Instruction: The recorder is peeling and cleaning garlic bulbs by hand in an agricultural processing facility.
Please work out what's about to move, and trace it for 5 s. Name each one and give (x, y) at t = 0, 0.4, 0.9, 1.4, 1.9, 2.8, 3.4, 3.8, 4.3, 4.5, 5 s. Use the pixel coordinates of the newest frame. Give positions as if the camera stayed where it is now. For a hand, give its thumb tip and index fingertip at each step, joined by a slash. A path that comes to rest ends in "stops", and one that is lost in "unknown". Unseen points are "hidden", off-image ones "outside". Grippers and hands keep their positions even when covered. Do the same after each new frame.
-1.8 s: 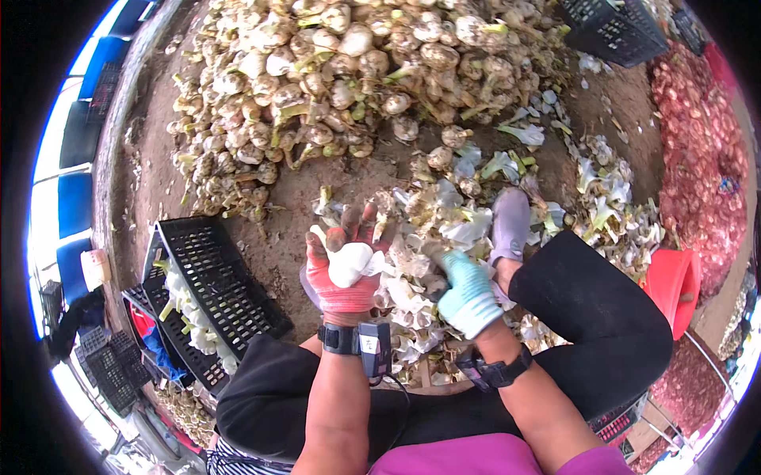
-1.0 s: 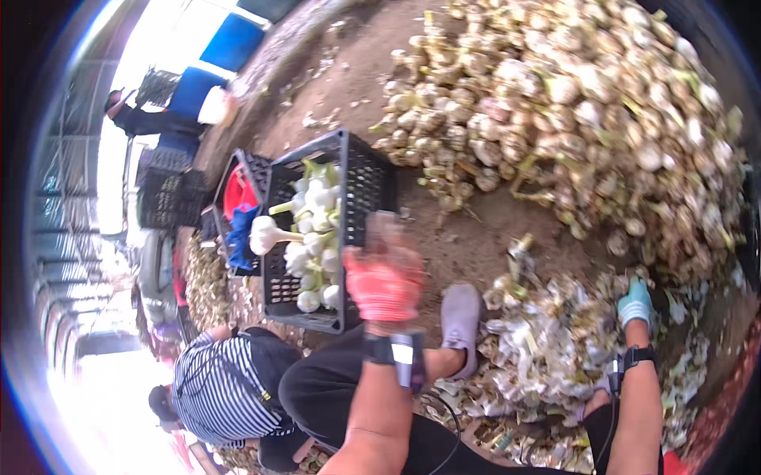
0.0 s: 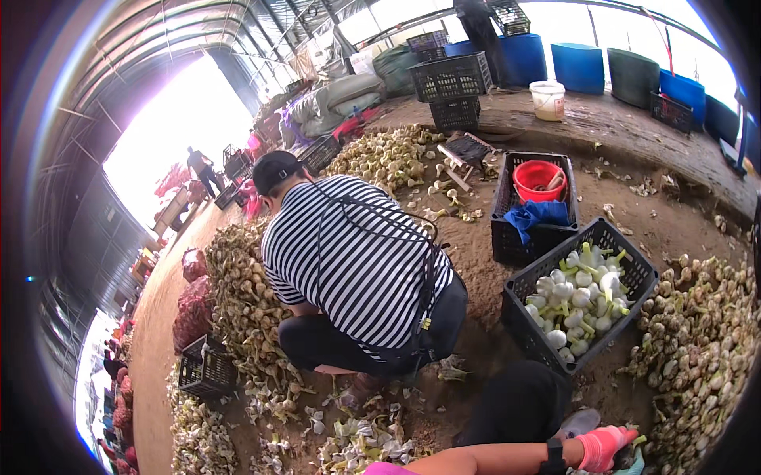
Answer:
garlic bulb with green stem: (627, 451) outside outside outside outside outside hidden hidden hidden hidden hidden
left hand: (610, 462)/(626, 443) outside outside outside outside outside outside outside outside outside outside
right hand: (627, 448)/(625, 445) (613, 459)/(614, 455) (601, 474)/(608, 467) outside outside outside unknown

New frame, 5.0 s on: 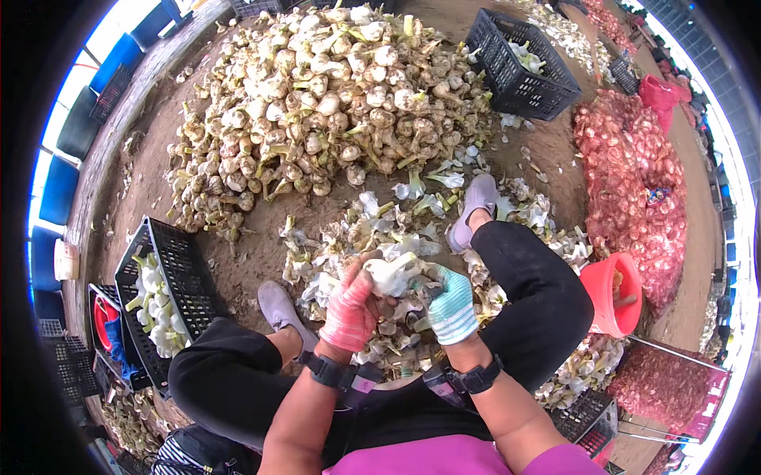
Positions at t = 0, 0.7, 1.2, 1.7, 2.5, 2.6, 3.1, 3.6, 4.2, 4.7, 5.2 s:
small garlic bulb with stem: (386, 277) (392, 286) (395, 286) (386, 280) (393, 290) (396, 291) (387, 298) (388, 303) (409, 256) (539, 41) hidden
left hand: (366, 274)/(378, 256) (381, 289)/(388, 264) (385, 288)/(387, 268) (372, 274)/(381, 261) (387, 285)/(388, 272) (389, 284)/(393, 276) (387, 287)/(393, 272) (378, 284)/(392, 279) (378, 247)/(387, 243) (403, 236)/(400, 220) (415, 284)/(412, 256)
right hand: (416, 277)/(411, 269) (446, 266)/(441, 251) (414, 293)/(417, 286) (429, 279)/(427, 267) (407, 297)/(409, 290) (405, 296)/(409, 293) (404, 302)/(399, 294) (405, 309)/(396, 303) (423, 246)/(413, 239) (483, 153)/(477, 147) (411, 275)/(410, 257)

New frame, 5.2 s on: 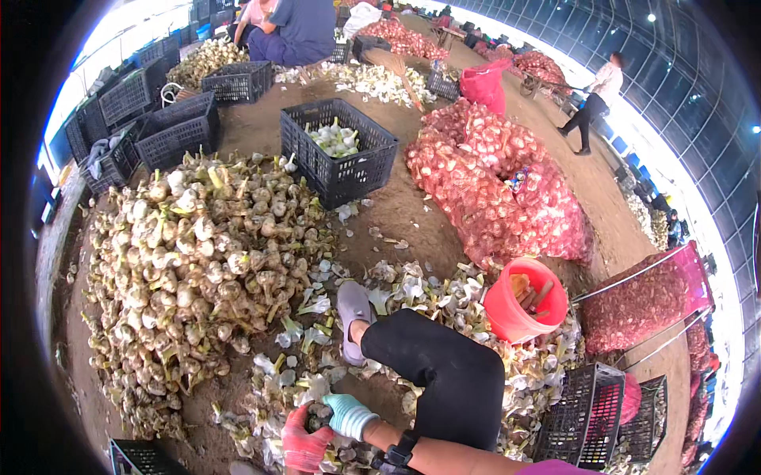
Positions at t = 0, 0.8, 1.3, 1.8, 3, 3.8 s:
small garlic bulb with short stem: (316, 414) (316, 464) (303, 449) (297, 449) (309, 460) (311, 460)
left hand: (332, 428)/(317, 405) outside/(301, 452) (282, 460)/(275, 441) (291, 457)/(283, 434) (309, 473)/(296, 449) (307, 467)/(301, 448)
right hand: (330, 415)/(321, 400) (326, 453)/(315, 449) (321, 448)/(315, 444) (324, 448)/(311, 442) (329, 448)/(324, 447) (329, 452)/(323, 443)

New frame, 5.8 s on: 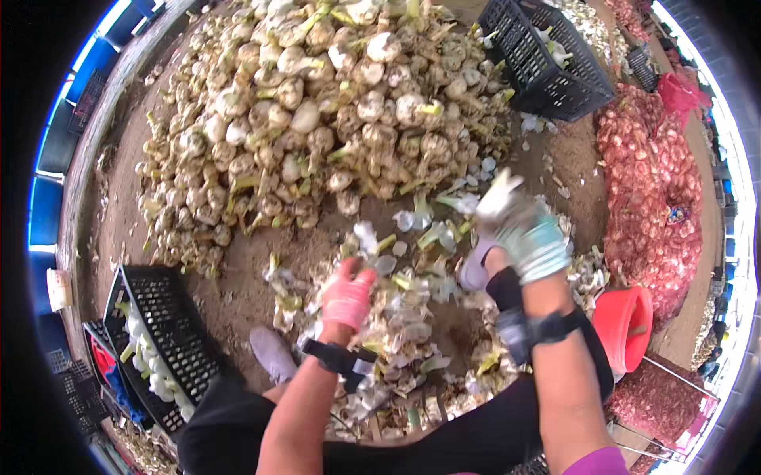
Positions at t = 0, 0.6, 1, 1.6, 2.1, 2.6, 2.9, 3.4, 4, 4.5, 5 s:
round garlic bulb with stem: (348, 202) (368, 255) (389, 355) (353, 385) (352, 403) (312, 420) (300, 392) (288, 394) (141, 421) hidden hidden
large garlic bulb with long green stem: hidden hidden hidden hidden hidden hidden hidden hidden hidden (272, 222) (325, 342)
left hand: (369, 271)/(359, 261) (383, 264)/(370, 242) (391, 381)/(384, 331) (327, 411)/(339, 364) (331, 398)/(330, 366) (277, 397)/(297, 390) (263, 368)/(291, 359) (249, 364)/(280, 353) (152, 394)/(140, 375) (278, 224)/(266, 213) (332, 347)/(335, 334)
right hand: (498, 211)/(488, 206) (427, 271)/(420, 263) (398, 350)/(394, 332) (396, 381)/(389, 375) (374, 413)/(373, 406) (406, 374)/(401, 348) (345, 425)/(330, 411) (319, 401)/(306, 389) (367, 384)/(360, 384) (379, 357)/(376, 334) (373, 362)/(368, 347)

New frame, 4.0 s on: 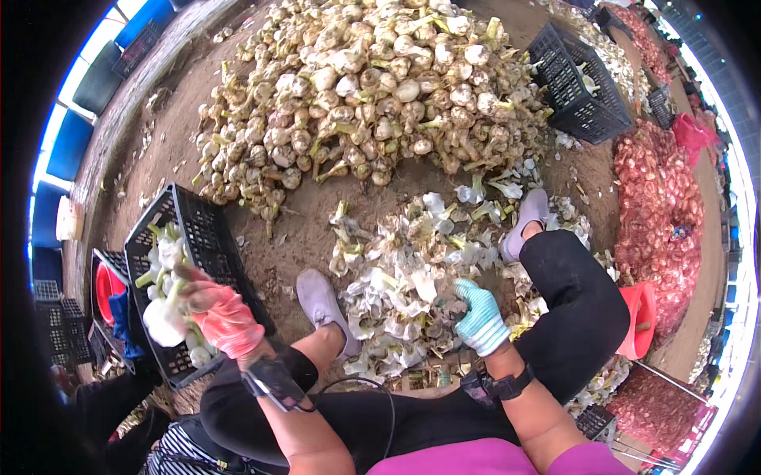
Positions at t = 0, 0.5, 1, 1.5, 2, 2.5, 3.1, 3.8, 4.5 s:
large garlic bulb with long green stem: hidden (345, 176) (405, 268) (428, 323) (431, 323) (407, 299) (418, 313) (376, 298) (404, 280)
left hand: (191, 296)/(190, 265) (352, 179)/(339, 168) (412, 272)/(412, 265) (449, 348)/(446, 301) (432, 346)/(432, 293) (395, 297)/(408, 282) (396, 316)/(414, 283) (376, 278)/(377, 271) (412, 282)/(403, 281)
right hand: (450, 300)/(443, 300) (445, 295)/(442, 276) (443, 296)/(439, 281) (444, 329)/(441, 308) (453, 319)/(446, 307) (456, 310)/(449, 301) (491, 291)/(485, 279) (494, 303)/(493, 296) (488, 300)/(486, 286)

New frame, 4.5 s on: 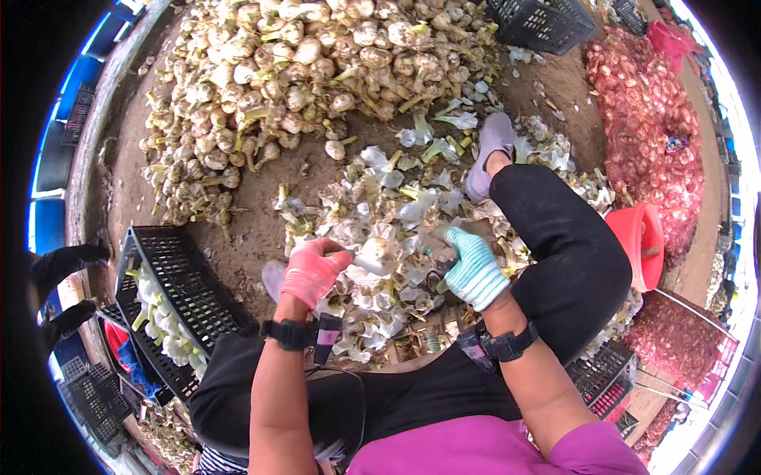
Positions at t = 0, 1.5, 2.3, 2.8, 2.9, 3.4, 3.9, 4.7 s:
large garlic bulb with long green stem: (338, 256) (332, 296) (337, 311) (270, 344) (264, 342) hidden hidden hidden
garlic bulb with thin stem: (335, 150) (335, 150) (335, 150) (335, 150) (335, 150) (335, 150) (352, 175) (368, 307)
left hand: (345, 256)/(339, 256) (334, 279)/(335, 278) (340, 292)/(342, 288) (215, 300)/(248, 323) (207, 300)/(238, 318) (252, 197)/(260, 187) (362, 185)/(346, 165) (375, 319)/(377, 274)
right hand: (435, 258)/(430, 242) (367, 327)/(361, 315) (363, 326)/(356, 309) (364, 321)/(350, 296) (347, 314)/(326, 296) (378, 262)/(372, 261) (411, 215)/(401, 209) (395, 290)/(388, 281)

